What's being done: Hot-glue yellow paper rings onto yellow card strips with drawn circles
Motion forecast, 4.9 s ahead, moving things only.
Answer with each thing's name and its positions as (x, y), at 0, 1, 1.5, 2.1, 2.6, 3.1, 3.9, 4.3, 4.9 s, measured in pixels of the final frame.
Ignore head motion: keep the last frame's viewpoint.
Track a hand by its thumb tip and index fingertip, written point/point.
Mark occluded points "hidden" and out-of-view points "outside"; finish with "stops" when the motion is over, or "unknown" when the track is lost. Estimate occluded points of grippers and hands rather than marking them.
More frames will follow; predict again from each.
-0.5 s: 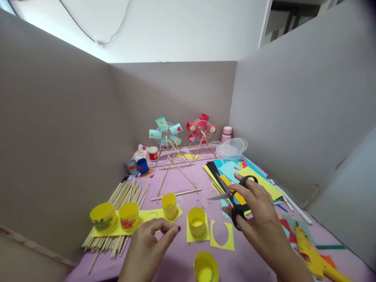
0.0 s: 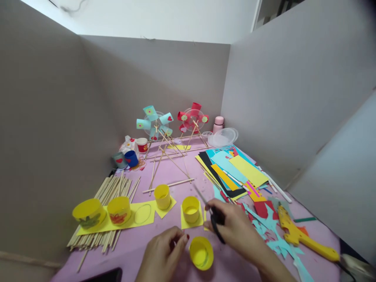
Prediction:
black-handled scissors: (211, 211) (219, 228) (214, 235) (209, 243) (210, 233) (205, 234) (206, 239) stops
tall yellow paper tube: (201, 254) (191, 240) (182, 241) (183, 247) (178, 242) (176, 241) (178, 242) (178, 241) (181, 244)
left hand: (187, 235)/(183, 251) (184, 221)/(200, 229) (177, 225)/(195, 240) (182, 229)/(197, 236) (182, 214)/(194, 222) (180, 218)/(192, 229) (183, 220)/(192, 230) (182, 218)/(193, 232) (184, 221)/(191, 229)
right hand: (208, 221)/(204, 213) (206, 236)/(209, 215) unknown

